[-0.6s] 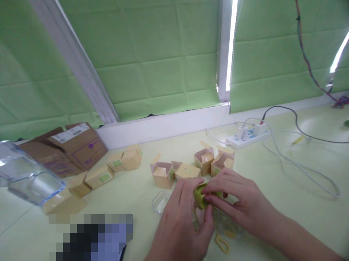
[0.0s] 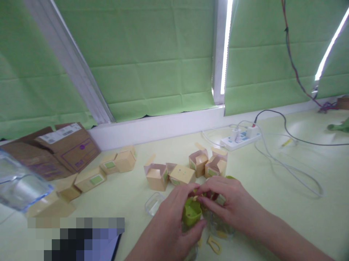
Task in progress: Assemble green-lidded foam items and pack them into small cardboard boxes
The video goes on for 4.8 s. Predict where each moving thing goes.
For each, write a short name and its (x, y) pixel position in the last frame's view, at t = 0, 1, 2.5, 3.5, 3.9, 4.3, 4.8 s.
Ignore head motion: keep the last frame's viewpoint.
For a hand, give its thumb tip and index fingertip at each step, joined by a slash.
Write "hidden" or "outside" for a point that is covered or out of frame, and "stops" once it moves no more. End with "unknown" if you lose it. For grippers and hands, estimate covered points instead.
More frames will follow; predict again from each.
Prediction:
green plastic lid: (192, 212) (197, 198) (198, 196) (190, 186) (202, 198) stops
yellow loop: (195, 198) (198, 200) (198, 196) (191, 185) (191, 190) (191, 193) (191, 198)
left hand: (198, 220)/(203, 194) (204, 210)/(199, 188) (197, 198)/(198, 181) (188, 190)/(186, 176) (197, 193)/(196, 192) (196, 196)/(195, 207) (185, 193)/(185, 206)
right hand: (200, 198)/(195, 199) (200, 200)/(200, 207) (202, 197)/(201, 203) (204, 184)/(199, 182) (206, 191)/(204, 198) stops

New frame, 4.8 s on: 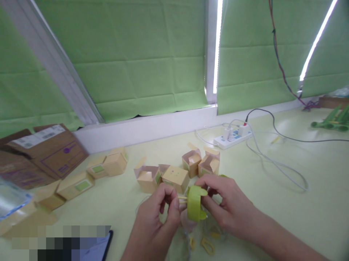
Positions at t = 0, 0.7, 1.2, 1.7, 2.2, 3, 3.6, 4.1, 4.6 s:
green plastic lid: (196, 203) (191, 204) (169, 189) (170, 189) (176, 193) (180, 195) (180, 193) (179, 194) (182, 190)
yellow loop: (183, 202) (178, 206) (174, 204) (169, 203) (170, 201) (170, 199) hidden hidden hidden
pale pink foam piece: (189, 224) (188, 221) (187, 219) (189, 199) (189, 188) (190, 194) stops
left hand: (177, 197)/(176, 210) (193, 209)/(195, 191) (167, 183)/(167, 172) (168, 186)/(165, 175) (177, 190)/(179, 180) (185, 197)/(183, 183) (185, 195)/(184, 179) (182, 196)/(186, 181) (180, 195)/(184, 178)
right hand: (199, 194)/(197, 202) (195, 200)/(193, 209) (193, 229)/(185, 217) (193, 210)/(187, 195) (192, 200)/(188, 181) (189, 204)/(188, 189) (191, 205)/(184, 184) (189, 202)/(181, 185) (190, 203)/(178, 183)

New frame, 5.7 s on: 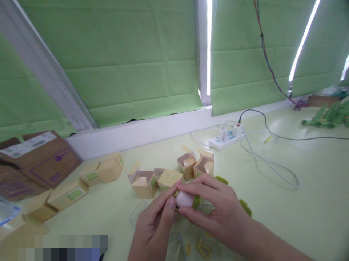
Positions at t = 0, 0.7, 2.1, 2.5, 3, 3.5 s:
green plastic lid: (177, 197) (157, 194) (183, 209) (184, 207) (186, 204) (181, 208)
yellow loop: hidden hidden (172, 211) (175, 210) (178, 209) (180, 209)
pale pink foam piece: (185, 199) (160, 184) (193, 203) (192, 202) hidden hidden
clear plastic cup: hidden (207, 227) (197, 202) (196, 202) (198, 200) hidden
left hand: (175, 199)/(179, 184) (168, 193)/(160, 181) (195, 227)/(181, 196) (192, 222)/(183, 198) (193, 223)/(187, 190) (190, 224)/(175, 186)
right hand: (182, 208)/(177, 189) (192, 203)/(198, 204) (188, 210)/(190, 193) (185, 211)/(191, 195) (182, 210)/(192, 196) (184, 219)/(177, 190)

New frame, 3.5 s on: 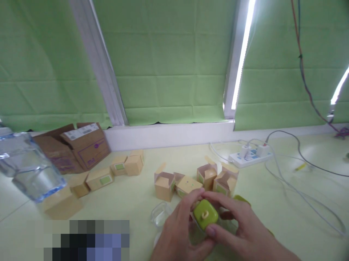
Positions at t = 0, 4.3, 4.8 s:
small cardboard box: (207, 176) (211, 218) (208, 215)
right hand: (208, 227)/(202, 196) (222, 224)/(215, 197) (219, 221)/(211, 201)

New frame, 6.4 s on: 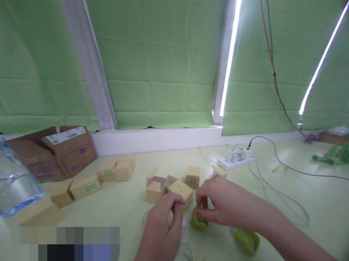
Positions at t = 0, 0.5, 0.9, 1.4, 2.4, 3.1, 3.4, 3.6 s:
green plastic lid: (200, 218) (203, 197) (195, 199) (187, 193) (198, 205) (201, 207) stops
yellow loop: hidden (197, 221) (197, 221) (198, 216) (199, 205) hidden hidden hidden
left hand: (178, 204)/(185, 209) (186, 208)/(191, 203) (192, 212)/(192, 191) (186, 205)/(181, 185) (193, 216)/(195, 196) (192, 219)/(198, 201) (190, 217)/(201, 200) (190, 217)/(202, 200)
right hand: (201, 211)/(204, 212) (209, 209)/(209, 213) (202, 209)/(202, 210) (195, 221)/(194, 221) (203, 206)/(199, 206) (202, 206)/(196, 211) (200, 211)/(196, 217) (202, 212)/(205, 226)

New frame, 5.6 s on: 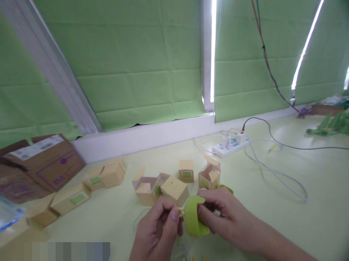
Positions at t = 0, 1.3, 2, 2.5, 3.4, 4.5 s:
green plastic lid: (195, 216) (169, 191) (179, 198) (178, 197) (180, 201) (180, 205)
yellow loop: (181, 212) hidden hidden (168, 201) (171, 205) hidden
pale pink foam piece: hidden (195, 188) (189, 195) (189, 201) (190, 202) (187, 213)
right hand: (193, 210)/(201, 224) (197, 202)/(189, 186) (189, 203)/(190, 189) (189, 206)/(186, 196) (188, 209)/(185, 198) (191, 218)/(180, 210)

